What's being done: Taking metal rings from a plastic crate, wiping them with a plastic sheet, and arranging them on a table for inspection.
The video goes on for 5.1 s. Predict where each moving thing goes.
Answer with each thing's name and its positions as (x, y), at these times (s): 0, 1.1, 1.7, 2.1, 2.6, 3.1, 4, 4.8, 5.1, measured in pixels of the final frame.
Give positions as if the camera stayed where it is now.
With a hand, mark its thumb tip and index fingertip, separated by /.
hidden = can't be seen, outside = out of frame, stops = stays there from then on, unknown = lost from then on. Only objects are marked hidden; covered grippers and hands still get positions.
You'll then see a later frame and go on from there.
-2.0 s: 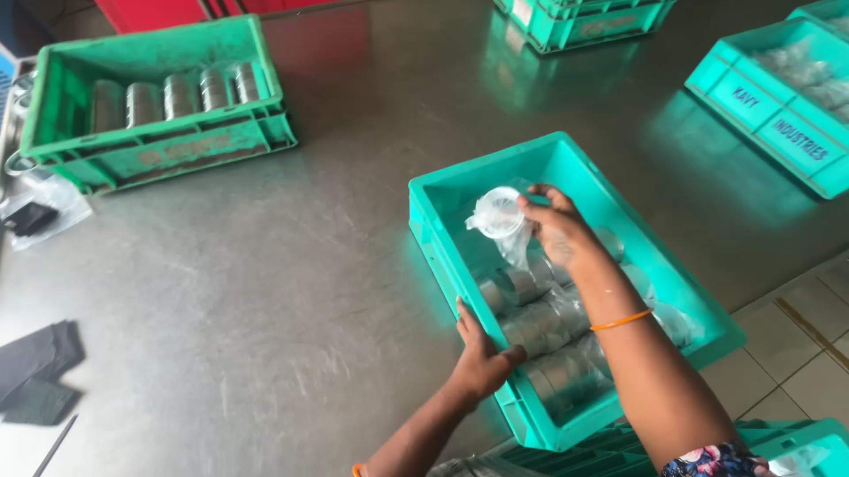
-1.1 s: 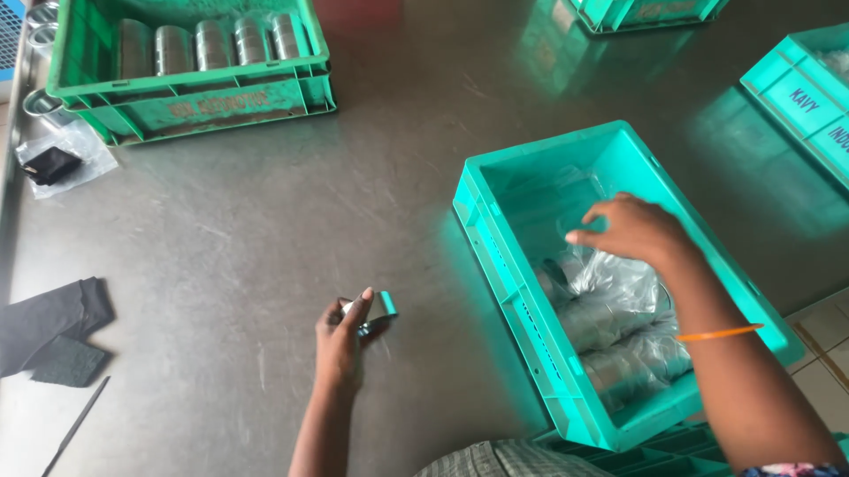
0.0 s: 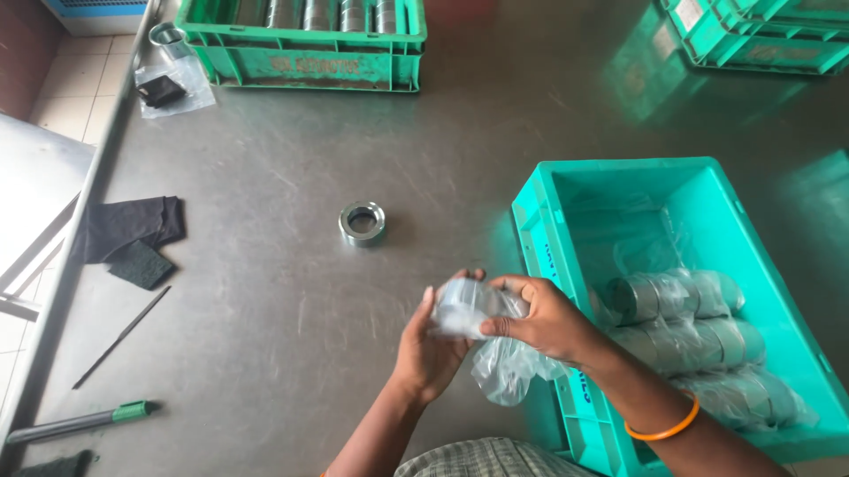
shiny metal ring: (460, 307) (458, 300) (348, 246) (324, 248) stops
shiny metal ring: hidden hidden hidden (540, 276) (450, 339) (459, 327) (391, 254) (374, 247) (374, 247)
shiny metal ring: hidden hidden hidden hidden hidden hidden hidden (538, 271) (449, 314)
bunch of clear plastic wrap: (504, 355) (635, 289) (640, 333) (578, 341) (481, 389) (485, 374) (685, 337) (583, 353) (486, 384)
left hand: (418, 282)/(463, 268) (439, 280)/(459, 285) (367, 272)/(359, 241) (470, 292)/(496, 263) (405, 309)/(462, 305) (417, 302)/(471, 297) (404, 274)/(418, 245) (469, 294)/(496, 261) (400, 288)/(458, 267)
right hand: (484, 323)/(478, 294) (613, 238)/(638, 207) (602, 284)/(594, 267) (586, 290)/(572, 245) (454, 368)/(454, 333) (479, 356)/(445, 341) (629, 296)/(630, 276) (566, 283)/(552, 251) (459, 362)/(454, 323)

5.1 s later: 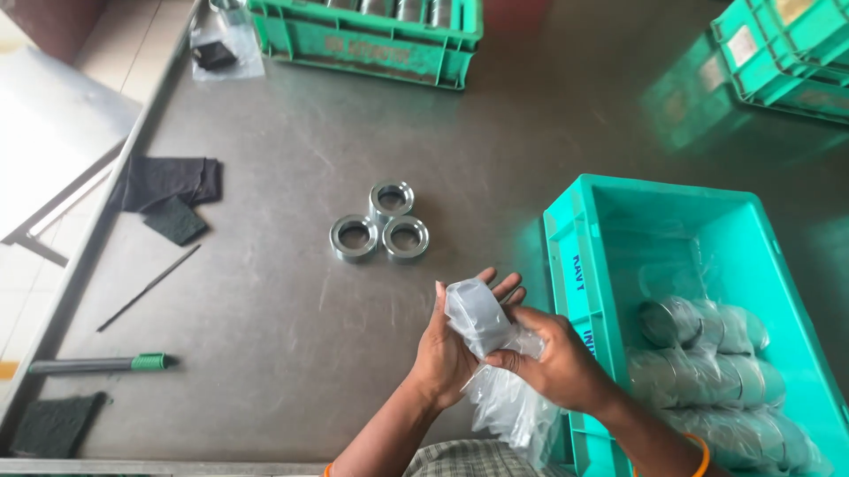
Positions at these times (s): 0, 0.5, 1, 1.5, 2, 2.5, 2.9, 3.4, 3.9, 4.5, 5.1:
shiny metal ring: (475, 315) (496, 313) (425, 303) (373, 263) (382, 265) stops
shiny metal ring: hidden hidden hidden hidden (503, 306) (475, 305) (432, 271) (424, 239) stops
shiny metal ring: hidden hidden hidden hidden hidden hidden hidden hidden (491, 309) (438, 298) (407, 291)
bunch of clear plastic wrap: (511, 391) (527, 376) (722, 371) (701, 364) (553, 394) (730, 303) (720, 379) (710, 363) (569, 389) (735, 331) (720, 375)
left hand: (434, 281)/(492, 268) (456, 281)/(500, 288) (419, 294)/(409, 287) (360, 259)/(346, 245) (479, 276)/(518, 278) (444, 278)/(470, 297) (437, 303)/(447, 279) (503, 304)/(505, 283) (460, 273)/(512, 267) (412, 273)/(444, 285) (401, 289)/(392, 273)
right hand: (485, 365)/(483, 325) (503, 344)/(519, 328) (673, 317)/(684, 299) (645, 321)/(645, 302) (512, 337)/(524, 301) (773, 275)/(782, 256) (692, 334)/(704, 303) (666, 317)/(667, 296) (520, 330)/(531, 293) (721, 273)/(733, 243) (683, 322)/(683, 282)

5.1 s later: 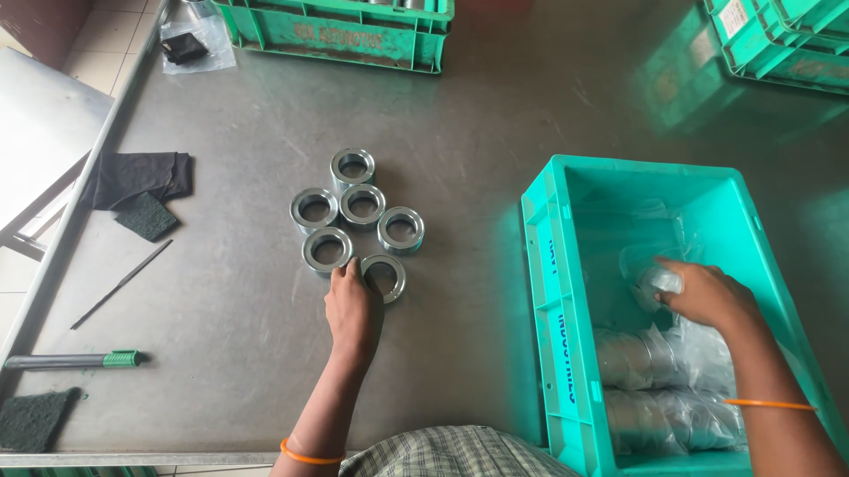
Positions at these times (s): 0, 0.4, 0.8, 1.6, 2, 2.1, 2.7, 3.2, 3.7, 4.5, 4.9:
shiny metal ring: (382, 278) (372, 261) (358, 249) stops
shiny metal ring: (653, 285) (657, 258) (476, 307) (482, 325) (489, 318) (493, 316) (474, 318) (464, 315) (441, 266) (416, 245) (405, 227)
shiny metal ring: hidden hidden (688, 298) (688, 298) (688, 298) (688, 298) (688, 298) (688, 298) (688, 298) (693, 287) (688, 248)
bunch of clear plastic wrap: (696, 351) (696, 329) (513, 387) (509, 376) (518, 380) (519, 380) (492, 349) (492, 356) (599, 348) (710, 339) (700, 333)
left hand: (366, 274)/(357, 259) (385, 246)/(375, 234) (439, 281)/(470, 257) (398, 272)/(451, 259) (416, 265)/(480, 271) (416, 265)/(481, 271) (425, 302)/(470, 289) (469, 328)/(476, 308) (432, 258)/(432, 244) (411, 232)/(411, 215) (418, 231)/(421, 219)
right hand: (658, 299)/(659, 258) (687, 258)/(685, 249) (475, 343)/(479, 313) (503, 342)/(492, 315) (500, 346)/(507, 288) (496, 344)/(494, 296) (480, 316)/(516, 334) (490, 319)/(522, 338) unknown

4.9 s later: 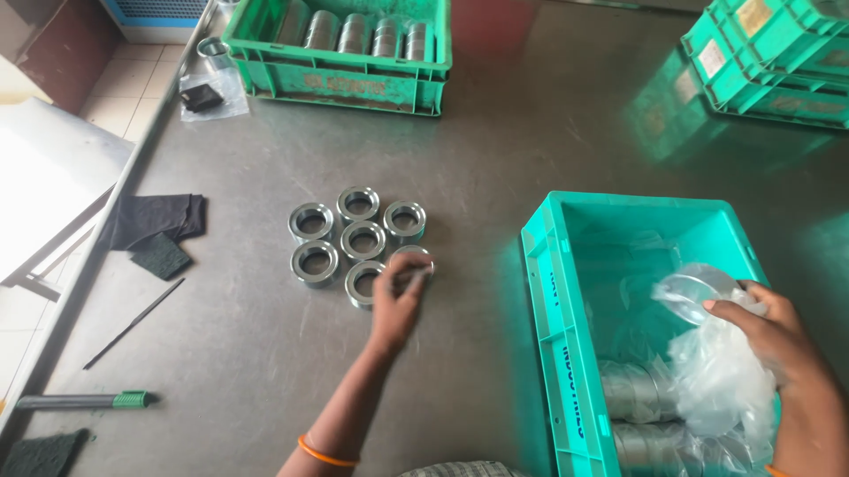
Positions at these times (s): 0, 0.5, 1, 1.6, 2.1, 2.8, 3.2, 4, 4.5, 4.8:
shiny metal ring: (367, 284) (367, 284) (367, 284) (367, 284) (367, 284) (372, 281) (347, 258) (336, 258) stops
shiny metal ring: (698, 291) (454, 332) (459, 343) (442, 330) (325, 337) (308, 305) (312, 294) stops
shiny metal ring: hidden hidden hidden hidden hidden hidden hidden (470, 334) (458, 336) (460, 357)
bunch of clear plastic wrap: (716, 371) (523, 401) (523, 414) (662, 357) (692, 413) (649, 371) (641, 365) (516, 410) (509, 391) (528, 375)
left hand: (427, 273)/(429, 262) (423, 307)/(448, 287) (407, 303)/(473, 307) (417, 306)/(451, 312) (316, 332)/(311, 309) (396, 306)/(373, 250) (365, 277)/(376, 241) (423, 283)/(485, 285) (421, 296)/(474, 305) (447, 305)/(483, 321)
right hand: (708, 307)/(710, 289) (479, 346)/(489, 303) (506, 355)/(501, 326) (669, 311)/(702, 267) (610, 380)/(604, 356) (600, 321)/(591, 308) (589, 297)/(587, 287) (497, 369)/(487, 335) (463, 371)/(496, 345) (547, 333)/(558, 320)

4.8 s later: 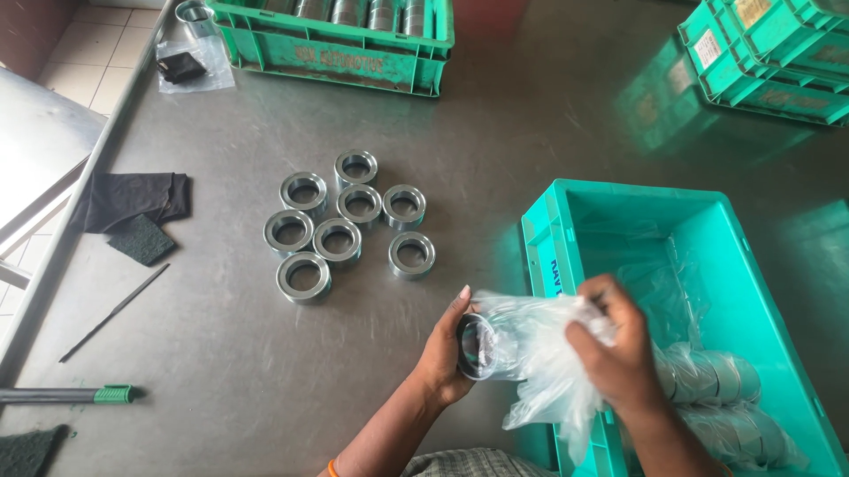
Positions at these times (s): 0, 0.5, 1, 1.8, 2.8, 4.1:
shiny metal ring: (483, 346) (384, 296) (358, 268) (363, 278) stops
shiny metal ring: hidden hidden hidden (497, 359) (481, 335) (422, 264)
bunch of clear plastic wrap: (550, 364) (699, 398) (661, 396) (544, 435) (653, 407) (616, 426)
left hand: (462, 291)/(498, 308) (406, 318)/(416, 287) (392, 325)/(399, 284) (490, 323)/(517, 300) (479, 334)/(483, 316) (527, 349)/(569, 316)
right hand: (570, 321)/(583, 308) (639, 325)/(644, 321) (623, 339)/(620, 312) (534, 406)/(517, 371) (657, 374)/(668, 317) (575, 418)/(611, 340)

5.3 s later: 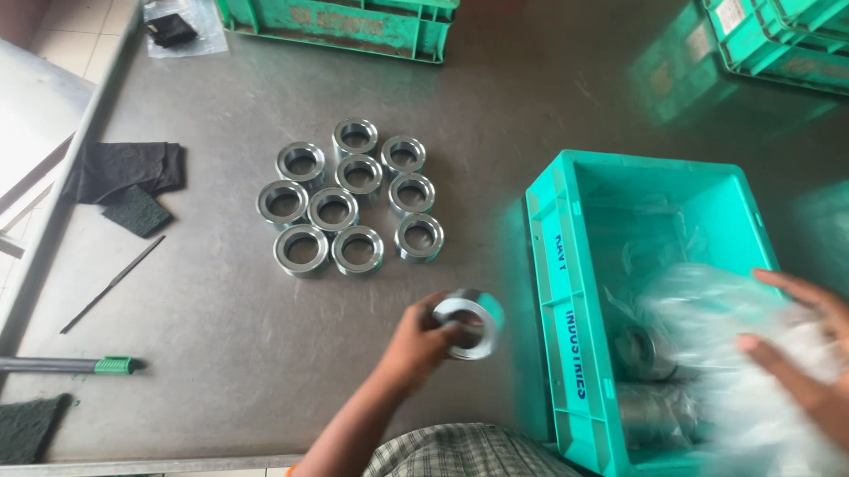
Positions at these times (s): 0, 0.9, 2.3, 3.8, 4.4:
shiny metal ring: (466, 325) (363, 265) (325, 288) stops
shiny metal ring: hidden hidden (516, 344) (487, 319) (394, 295)
bunch of clear plastic wrap: (749, 371) (727, 368) (551, 405) (588, 371) (715, 338)
left hand: (459, 325)/(461, 298) (360, 261)/(349, 240) (498, 345)/(531, 275) (486, 327)/(488, 287) (384, 290)/(376, 268)
right hand: (720, 352)/(735, 293) (667, 333)/(684, 321) (550, 363)/(522, 329) (598, 344)/(599, 334) (764, 319)/(759, 311)

